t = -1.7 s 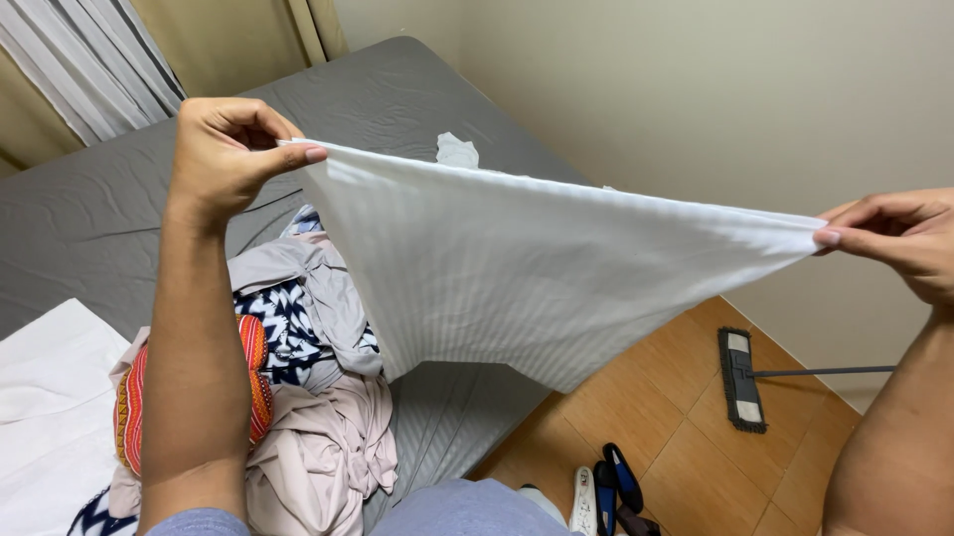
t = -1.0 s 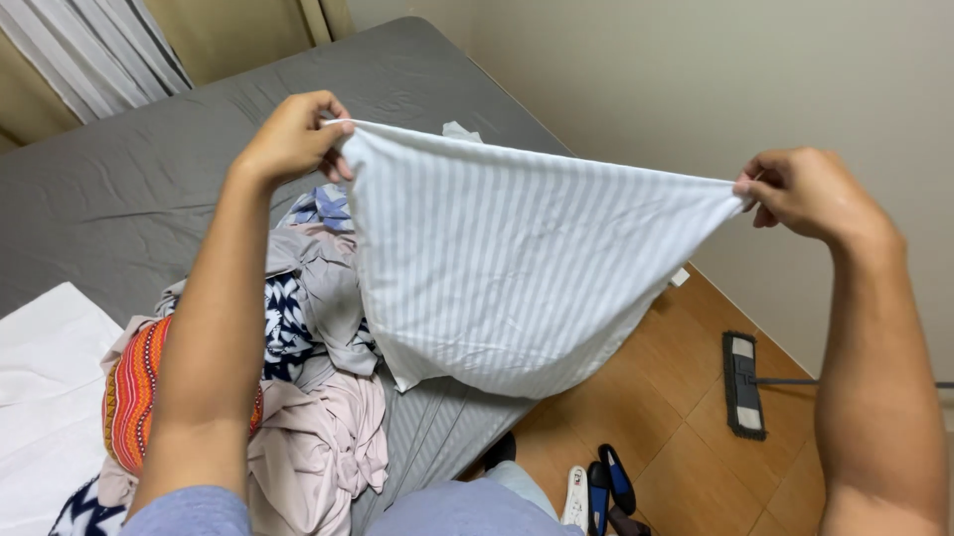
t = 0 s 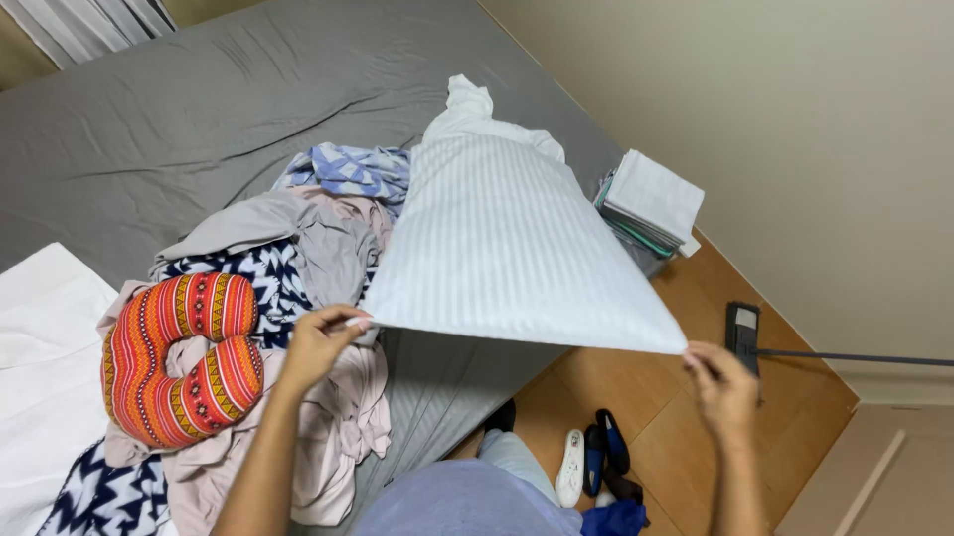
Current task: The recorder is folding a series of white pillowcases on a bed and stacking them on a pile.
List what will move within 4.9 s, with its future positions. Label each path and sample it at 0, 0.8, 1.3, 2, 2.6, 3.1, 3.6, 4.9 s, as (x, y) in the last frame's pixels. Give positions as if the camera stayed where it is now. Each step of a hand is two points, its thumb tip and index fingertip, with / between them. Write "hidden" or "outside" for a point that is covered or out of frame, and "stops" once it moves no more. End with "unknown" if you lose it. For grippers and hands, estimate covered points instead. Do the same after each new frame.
white striped pillowcase: (504, 246) (493, 318) (487, 315) (514, 264) (502, 257) (503, 252) (503, 254) (497, 256)
left hand: (363, 327)/(365, 318) (373, 440)/(373, 434) (373, 409)/(375, 402) (409, 219)/(412, 227) (417, 196)/(418, 202) (418, 190)/(418, 199) (422, 194)/(422, 201) (420, 202)/(417, 197)
right hand: (688, 357)/(686, 349) (596, 463)/(599, 461) (610, 441)/(611, 437) (631, 262)/(632, 261) (594, 230)/(594, 230) stops

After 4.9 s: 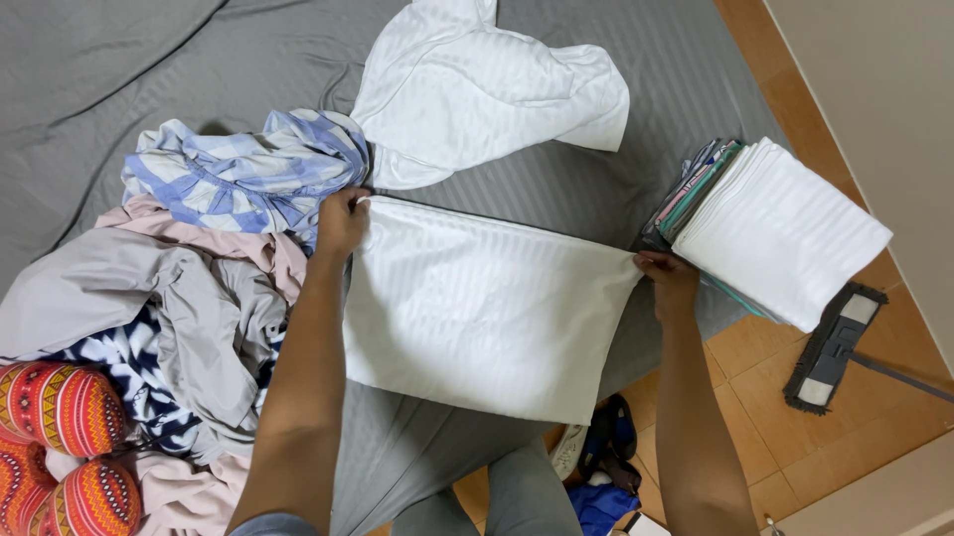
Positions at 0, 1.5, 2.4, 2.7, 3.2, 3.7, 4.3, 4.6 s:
white striped pillowcase: (483, 310) (482, 371) (500, 321) (508, 325) (489, 333) (485, 338) (507, 367) (560, 365)
left hand: (366, 202)/(362, 190) (414, 398)/(389, 362) (422, 313)/(388, 276) (392, 398)/(357, 369) (368, 410)/(361, 407) (363, 430)/(354, 436) (429, 474)/(420, 466) (569, 499)/(568, 488)
right hand: (639, 257)/(643, 251) (485, 431)/(502, 404) (616, 292)/(654, 265) (614, 395)/(650, 382) (455, 349)/(455, 329) (343, 261)/(360, 256) (493, 248)/(503, 238) (619, 263)/(625, 257)

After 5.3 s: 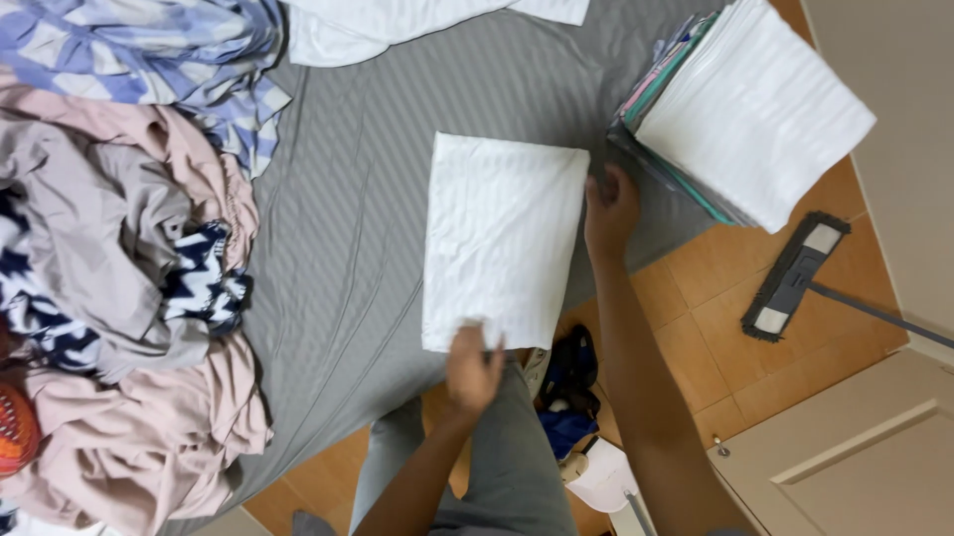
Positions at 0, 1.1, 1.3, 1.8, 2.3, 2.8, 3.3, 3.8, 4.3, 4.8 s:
white striped pillowcase: (501, 241) (500, 275) (485, 279) (504, 272) (497, 273) (491, 284) (494, 253) (493, 223) stops
left hand: (500, 340)/(481, 324) (428, 355)/(424, 359) (424, 356)/(422, 360) (428, 355)/(424, 359) (427, 361)/(430, 364) (415, 374)/(412, 370) (422, 275)/(424, 261) (431, 170)/(425, 172) (437, 178)/(413, 162) (472, 218)/(452, 177)
right hand: (589, 179)/(605, 169) (435, 295)/(425, 254) (492, 174)/(503, 129) (603, 223)/(636, 209) (521, 361)/(524, 349) (524, 378)/(532, 361) (547, 308)/(557, 287) (556, 199)/(569, 196) (560, 197)/(591, 184) (519, 205)/(542, 174)

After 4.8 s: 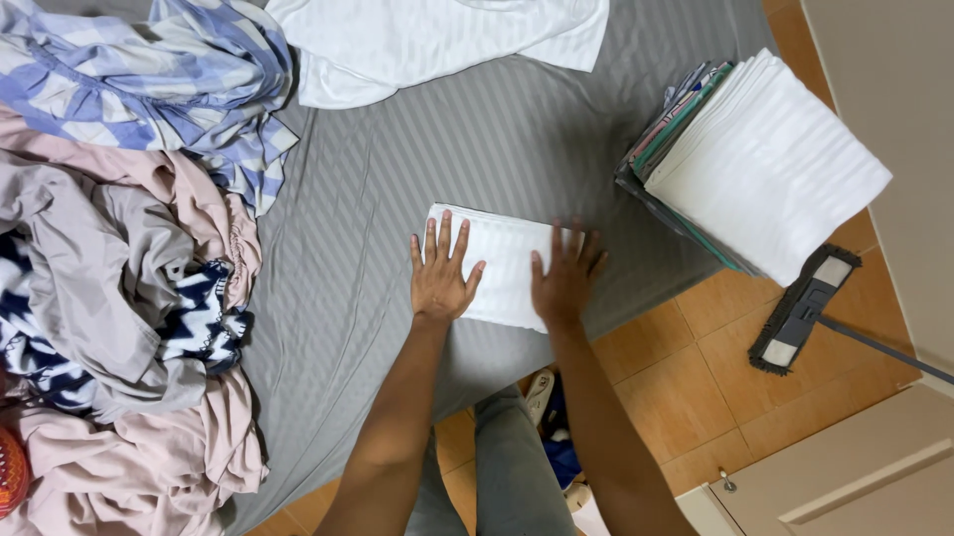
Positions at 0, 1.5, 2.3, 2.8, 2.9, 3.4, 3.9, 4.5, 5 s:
white striped pillowcase: (501, 268) (764, 268) (743, 161) (725, 130) (729, 135) (779, 210) stops
white striped pillowcase: (425, 37) (425, 37) (425, 37) (425, 37) (425, 37) (425, 37) (425, 37) (483, 208) (596, 432)
left hand: (483, 262)/(464, 220) (723, 223)/(695, 213) (741, 147)/(744, 78) (725, 121)/(729, 54) (731, 119)/(733, 51) (672, 191)/(633, 123) (433, 364)/(384, 325) outside/(718, 530) outside
right hand: (532, 251)/(556, 221) (800, 311)/(817, 305) (764, 156)/(803, 125) (747, 125)/(792, 99) (747, 130)/(791, 104) (716, 175)/(746, 143) (602, 89)/(596, 83) outside outside

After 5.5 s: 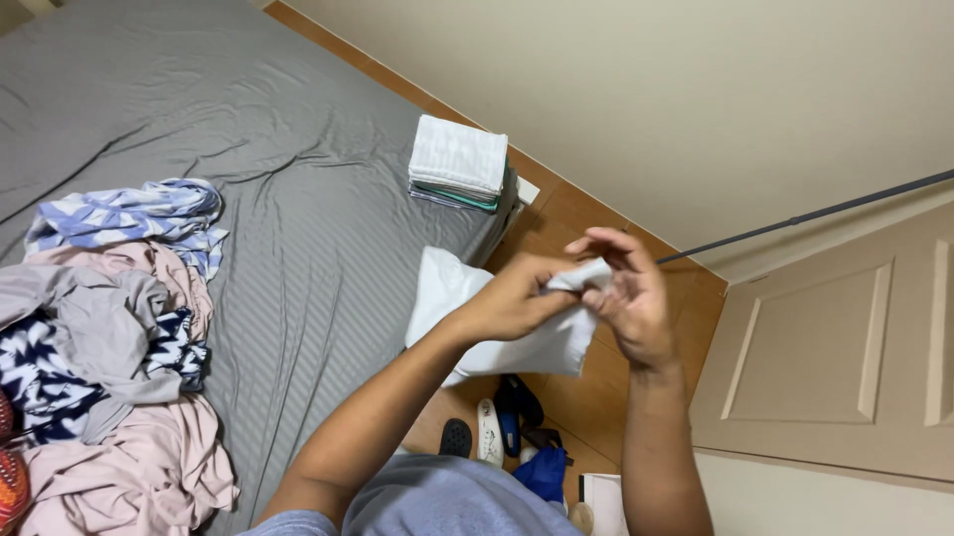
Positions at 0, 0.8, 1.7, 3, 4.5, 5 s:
white striped pillowcase: (489, 316) (462, 328) (369, 144) (370, 313) (384, 376) (406, 356)
left hand: (580, 298)/(593, 290) (165, 285)/(171, 283) outside (320, 375)/(313, 372) (346, 363)/(353, 343) (231, 326)/(214, 309)
right hand: (578, 287)/(592, 236) (656, 327)/(656, 322) outside (473, 319)/(475, 312) (434, 305)/(431, 297) (536, 387)/(551, 357)

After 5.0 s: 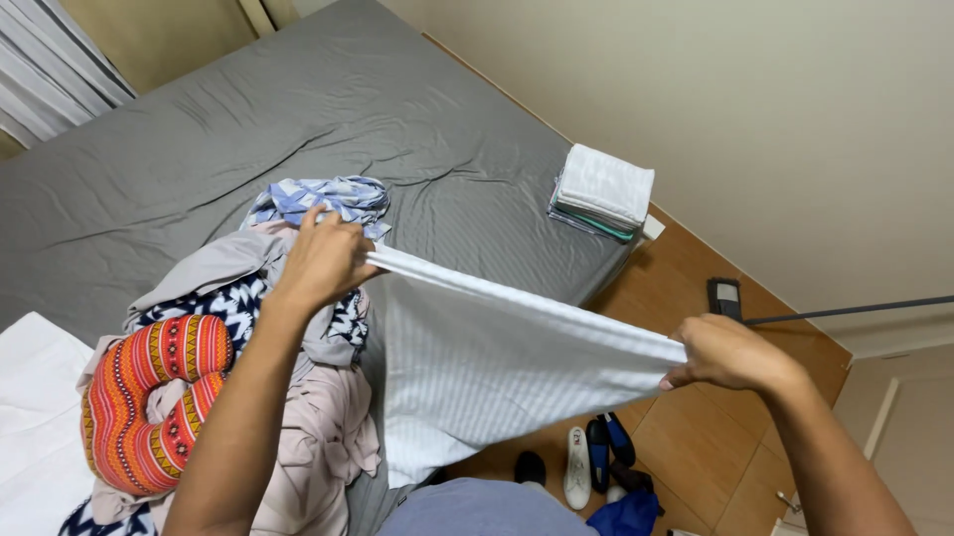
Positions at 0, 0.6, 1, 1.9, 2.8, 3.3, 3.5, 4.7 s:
white striped pillowcase: (492, 357) (608, 338) (627, 328) (492, 227) (466, 195) (480, 298) (482, 311) (461, 263)
left hand: (385, 273)/(372, 256) (449, 253)/(416, 248) (448, 254)/(419, 244) (322, 100)/(319, 97) (327, 281)/(328, 278) (394, 419)/(388, 417) (395, 444)/(390, 442) (368, 229)/(367, 234)
right hand: (664, 390)/(678, 367) (848, 326)/(847, 316) (833, 313)/(839, 316) (670, 139)/(673, 143) (643, 261)/(642, 254) (605, 390)/(604, 386) (612, 407)/(610, 404) (559, 221)/(559, 221)

